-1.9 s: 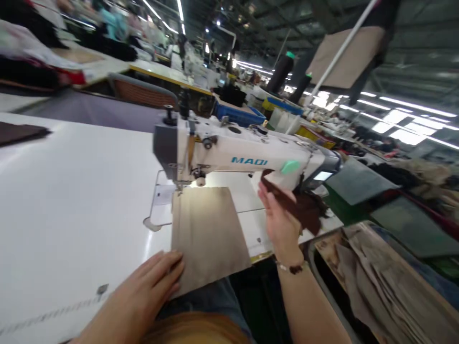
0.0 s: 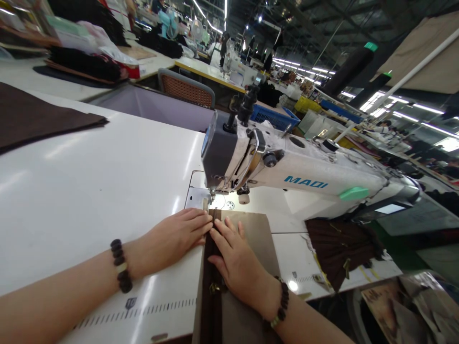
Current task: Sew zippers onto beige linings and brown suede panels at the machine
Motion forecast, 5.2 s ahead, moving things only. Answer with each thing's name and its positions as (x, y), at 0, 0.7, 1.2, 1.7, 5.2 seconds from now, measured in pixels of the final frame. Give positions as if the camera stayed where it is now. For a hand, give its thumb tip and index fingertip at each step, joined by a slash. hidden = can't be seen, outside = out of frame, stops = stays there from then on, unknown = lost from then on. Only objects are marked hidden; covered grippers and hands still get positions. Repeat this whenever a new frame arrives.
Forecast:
beige lining piece: (242, 282) (244, 266) (241, 264) (243, 263) (253, 236)
brown zipper with brass pull: (213, 284) (217, 260) stops
left hand: (208, 239)/(213, 229) (210, 228)/(215, 213) (205, 277)/(214, 269) (207, 337)/(225, 328) outside
right hand: (211, 256)/(207, 229) (213, 235)/(210, 213) (214, 233)/(212, 211) (214, 233)/(211, 212) (218, 231)/(212, 212)

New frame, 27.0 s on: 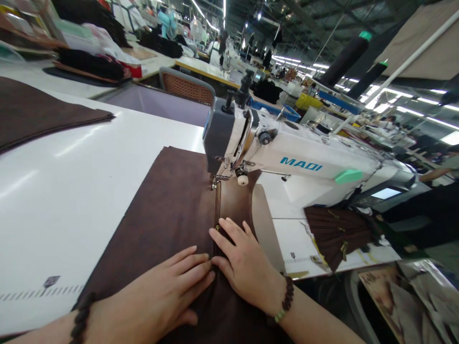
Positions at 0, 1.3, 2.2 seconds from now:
beige lining piece: (265, 225) (263, 215) (260, 202)
brown zipper with brass pull: (217, 226) (219, 217) (219, 195)
brown suede panel: (194, 253) (196, 241) (198, 224)
left hand: (208, 313)/(216, 278) (215, 296)/(220, 266) (209, 251)/(218, 233)
right hand: (210, 257)/(207, 230) (217, 243)/(210, 224) (217, 214)/(210, 200)

